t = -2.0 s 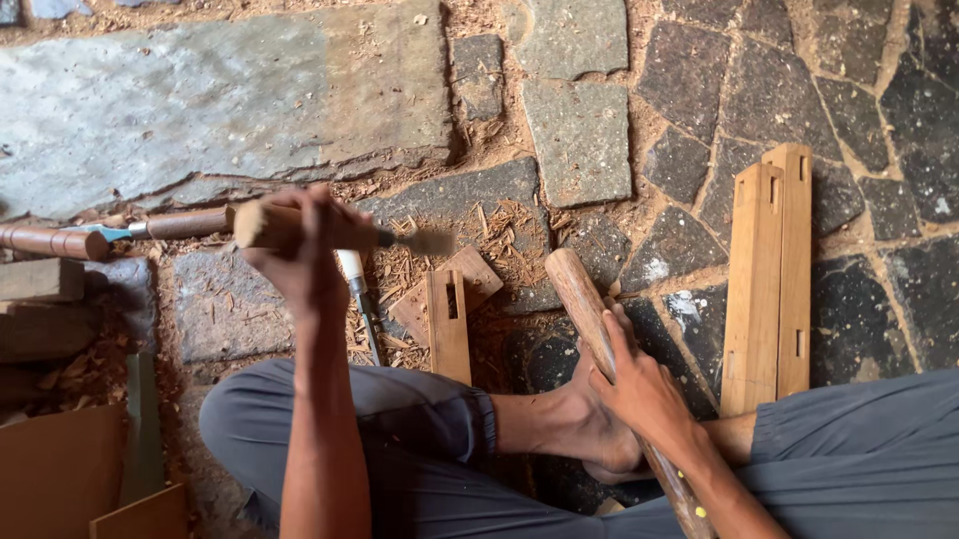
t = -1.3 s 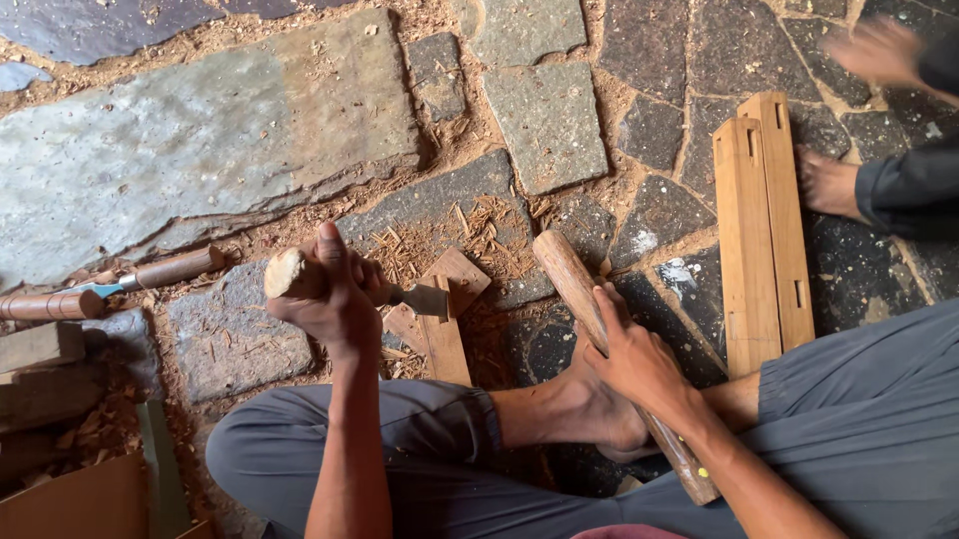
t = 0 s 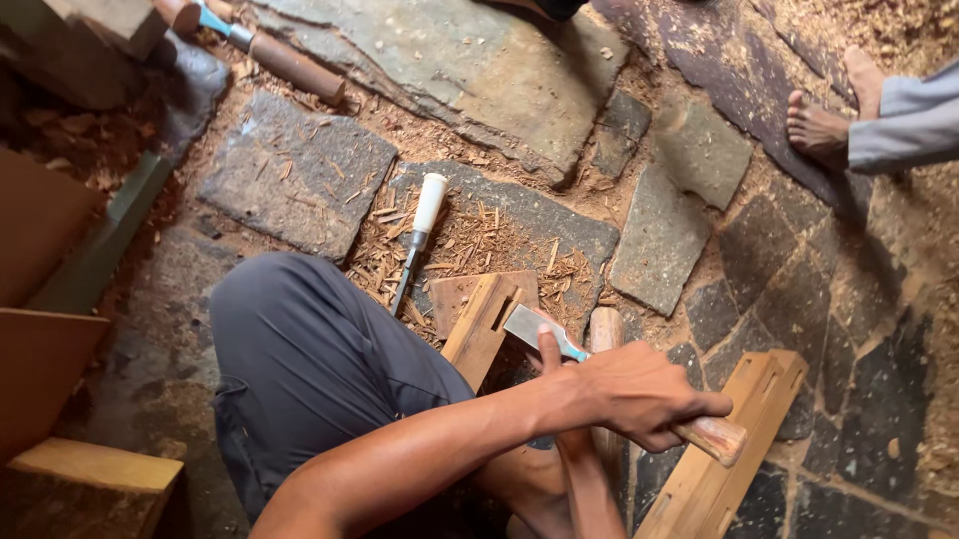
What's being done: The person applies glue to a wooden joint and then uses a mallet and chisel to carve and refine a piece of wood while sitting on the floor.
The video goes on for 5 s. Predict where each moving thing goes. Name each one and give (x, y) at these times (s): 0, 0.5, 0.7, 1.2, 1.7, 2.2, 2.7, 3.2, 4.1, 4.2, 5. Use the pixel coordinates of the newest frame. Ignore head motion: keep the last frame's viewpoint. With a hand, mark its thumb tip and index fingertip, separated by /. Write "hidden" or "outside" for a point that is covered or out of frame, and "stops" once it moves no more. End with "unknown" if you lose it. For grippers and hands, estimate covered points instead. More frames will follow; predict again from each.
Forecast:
wide chisel with wooden handle: (614, 377) (634, 365) (644, 359) (650, 355) (649, 346) (648, 349) (646, 344) (629, 356) (592, 375) (612, 383) (645, 393)
wooden club mallet: (607, 412) (607, 412) (607, 412) (607, 412) (607, 412) (607, 412) (607, 412) (607, 412) (699, 497) (693, 500) (691, 502)
left hand: (673, 431)/(696, 408) (704, 405)/(729, 379) (715, 404)/(744, 383) (718, 393)/(746, 372) (716, 387)/(746, 359) (709, 384)/(736, 357) (709, 382)/(735, 351) (696, 389)/(712, 357) (618, 369)/(617, 377) (640, 382)/(634, 385) (664, 391)/(666, 402)
right hand: (540, 347)/(553, 357) (565, 338)/(557, 331) (577, 322)/(564, 321) (577, 320)/(562, 331) (578, 324)/(568, 320) (574, 328)/(558, 334) (565, 321)/(564, 318) (550, 338)/(552, 335) (625, 440)/(667, 423) stops

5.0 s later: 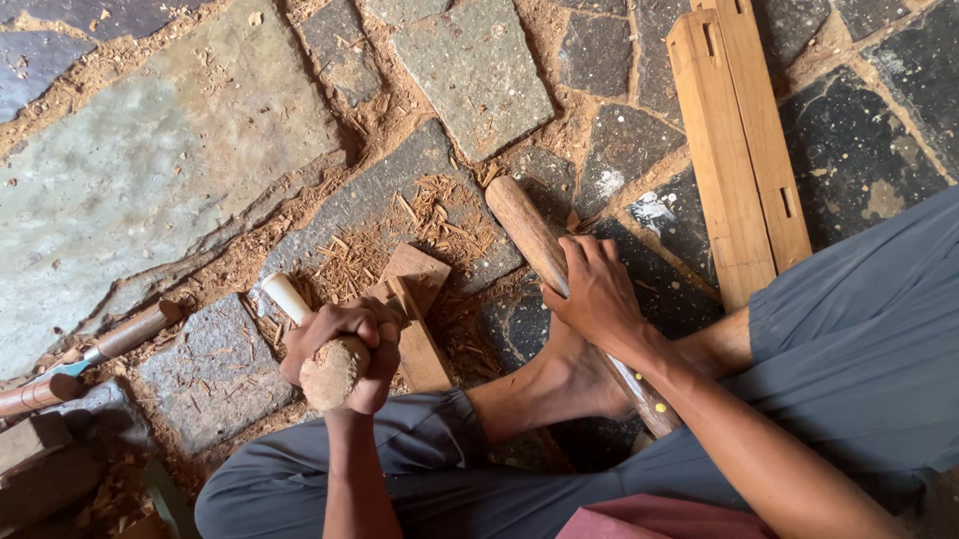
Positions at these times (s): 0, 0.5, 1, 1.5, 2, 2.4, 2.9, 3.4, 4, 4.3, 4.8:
wide chisel with wooden handle: (345, 356) (332, 350) (331, 351) (333, 347) (320, 331) (327, 315) (322, 332) (327, 328) (324, 314) (334, 311) (343, 302)
left hand: (382, 318)/(377, 335) (361, 316)/(354, 332) (370, 307)/(361, 323) (370, 304)/(362, 319) (373, 299)/(358, 305) (370, 286)/(362, 294) (366, 299)/(362, 312) (365, 293)/(362, 299) (370, 279)/(359, 285) (367, 276)/(366, 294) (378, 297)/(370, 290)

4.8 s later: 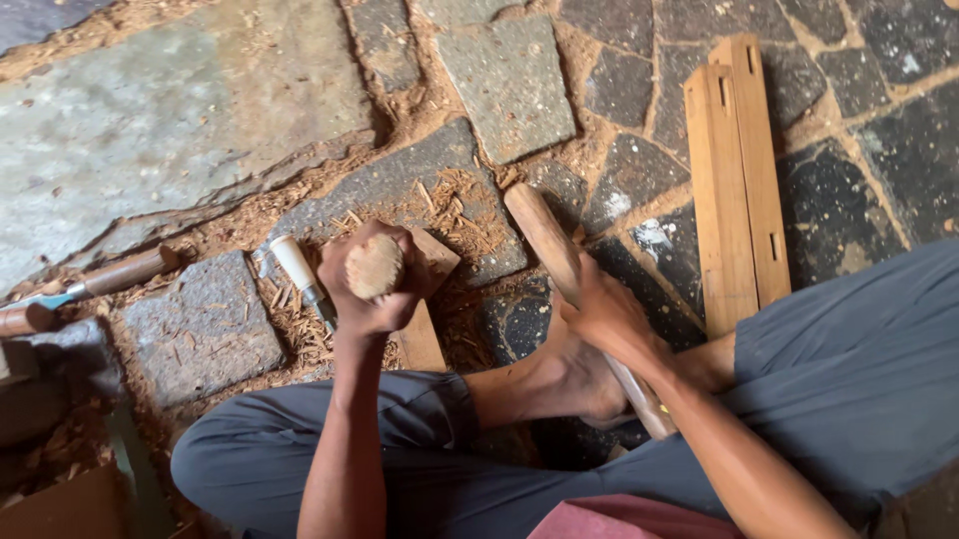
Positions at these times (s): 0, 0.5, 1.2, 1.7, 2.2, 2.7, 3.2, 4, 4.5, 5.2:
wide chisel with wooden handle: (379, 271) (327, 307) (356, 299) (353, 294) (347, 270) (351, 265) (350, 258) (365, 267) (378, 259) (383, 252)
wooden club mallet: (587, 310) (582, 304) (582, 306) (580, 305) (582, 303) (581, 306) (581, 305) (535, 405) (635, 381) (674, 208)
left hand: (414, 270)/(405, 264) (383, 276)/(372, 279) (392, 267)/(387, 275) (385, 255)/(383, 270) (395, 255)/(379, 251) (396, 247)/(383, 250) (397, 243)/(385, 252) (407, 250)/(398, 257) (418, 256)/(405, 245) (431, 243)/(404, 255)
right hand: (562, 302)/(583, 251) (555, 299)/(585, 250) (561, 296)/(588, 249) (563, 296)/(589, 249) (563, 296)/(587, 249) (563, 295)/(585, 249) (565, 289)/(585, 241) (550, 451)/(536, 360) (623, 409)/(640, 330) (621, 324)/(647, 288)

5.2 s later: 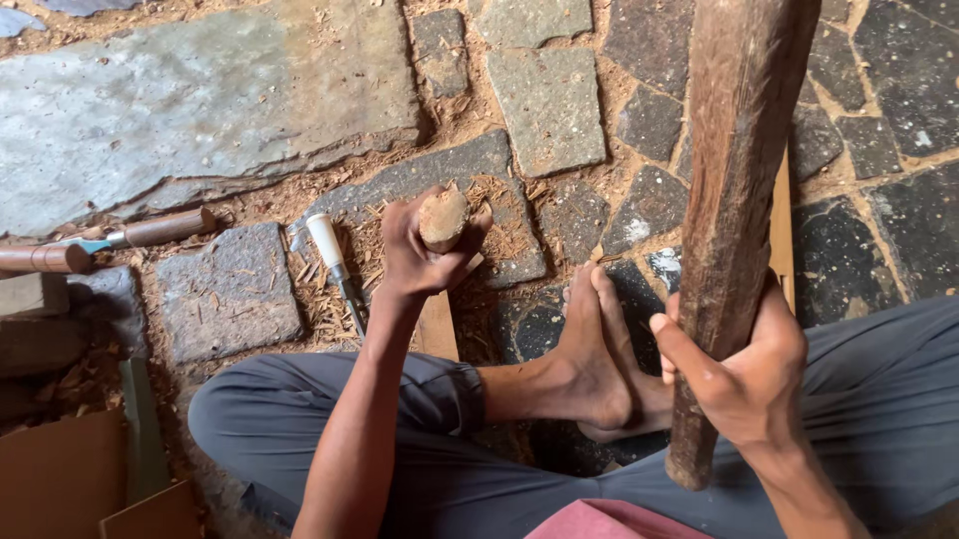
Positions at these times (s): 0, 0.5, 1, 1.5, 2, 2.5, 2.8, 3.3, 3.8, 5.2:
wide chisel with wooden handle: (441, 229) (425, 239) (432, 225) (422, 226) (412, 233) (417, 219) (423, 215) (424, 234) (424, 227) (418, 218)
wooden club mallet: (730, 225) (553, 274) (711, 162) (655, 165) (581, 235) (624, 202) (745, 177) (526, 254) (511, 234) (621, 170)
left hand: (489, 228)/(458, 236) (462, 235)/(436, 217) (472, 219)/(453, 237) (466, 217)/(454, 232) (457, 222)/(442, 237) (463, 209)/(447, 220) (468, 211)/(451, 229) (462, 223)/(448, 222) (469, 219)/(455, 220) (447, 219)/(443, 199)
right hand: (663, 325)/(692, 295) (617, 345)/(628, 277) (644, 285)/(693, 235) (631, 285)/(668, 250) (604, 339)/(629, 280) (632, 313)/(672, 270) (669, 286)/(724, 249) (590, 341)/(587, 284) (573, 342)/(585, 292) (620, 309)/(649, 271)

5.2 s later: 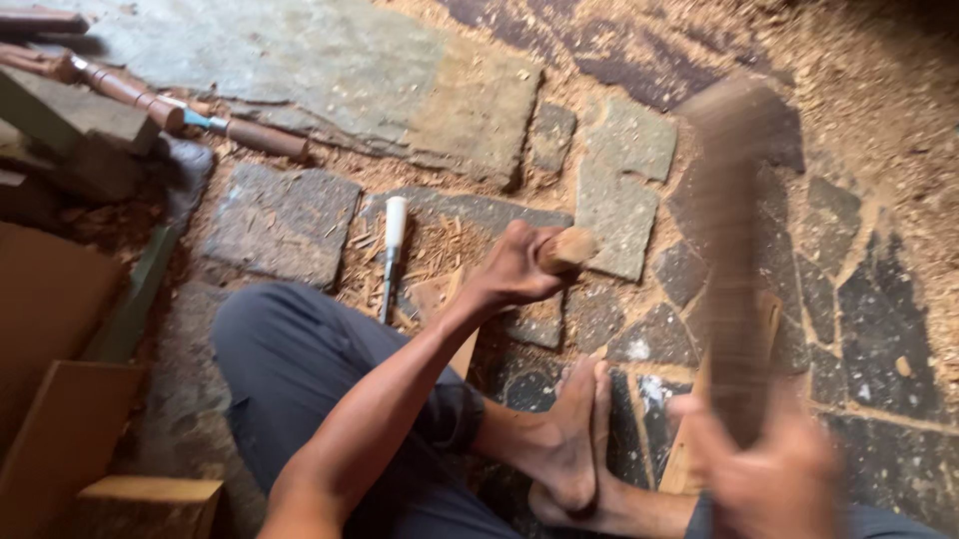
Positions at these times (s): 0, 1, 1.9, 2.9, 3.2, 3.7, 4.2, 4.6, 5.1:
wide chisel with wooden handle: (548, 256) (557, 263) (517, 256) (522, 275) (528, 262) (539, 256) (545, 245) (549, 262) (544, 284)
wooden club mallet: (739, 307) (677, 351) (803, 394) (811, 415) (802, 417) (816, 408) (801, 401) (872, 360) (831, 346)
left hand: (574, 269)/(575, 253) (578, 272)/(581, 256) (559, 260)/(535, 264) (571, 280)/(549, 286) (580, 269)/(559, 277) (587, 259)/(564, 272) (587, 249)/(568, 260) (587, 274)/(556, 280) (575, 298)/(568, 286)
right hand: (688, 414)/(718, 396) (648, 453)/(685, 408) (710, 471)/(733, 458) (721, 471)/(735, 464) (718, 471)/(738, 462) (727, 472)/(744, 461) (713, 466)/(730, 454) (715, 443)/(749, 431) (682, 446)/(697, 428)

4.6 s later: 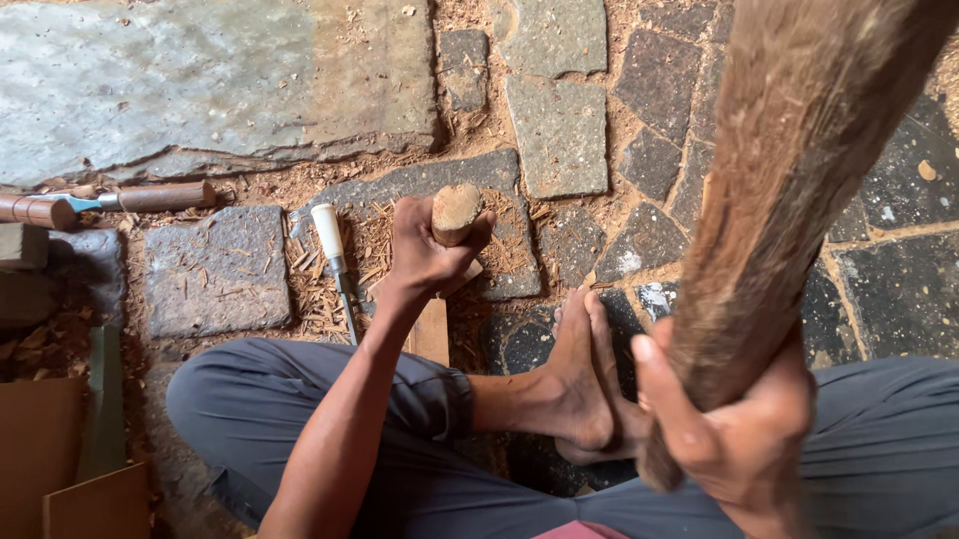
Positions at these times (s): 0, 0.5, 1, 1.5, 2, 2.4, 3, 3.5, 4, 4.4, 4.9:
wide chisel with wooden handle: (451, 223) (439, 254) (466, 269) (429, 273) (414, 278) (381, 271) outside (257, 232) (307, 241) (300, 263) (300, 263)
wooden club mallet: (764, 225) (712, 229) (879, 298) (873, 340) (889, 339) (725, 209) (599, 330) (538, 266) (566, 253) (589, 244) (607, 297)
narrow chisel with white handle: (337, 265) (337, 265) (337, 265) (337, 265) (337, 265) (337, 265) (337, 265) (337, 265) (337, 265) (343, 265) (349, 190)
left hand: (490, 221)/(464, 239) (489, 250)/(479, 240) (488, 254)/(465, 258) (484, 244)/(469, 244) (489, 242)/(476, 237) (457, 235)/(444, 219) (156, 161)/(168, 182) (290, 196)/(286, 218) (304, 214)/(289, 210) (348, 234)/(328, 232) (381, 174)/(360, 159)
right hand: (643, 362)/(670, 340) (606, 381)/(615, 358) (634, 363)/(636, 356) (649, 323)/(696, 236) (675, 310)/(738, 204) (668, 371)/(684, 336) (575, 336)/(595, 316) (524, 273)/(543, 253) (424, 262)/(423, 251) (569, 271)/(597, 245) (621, 335)/(631, 325)

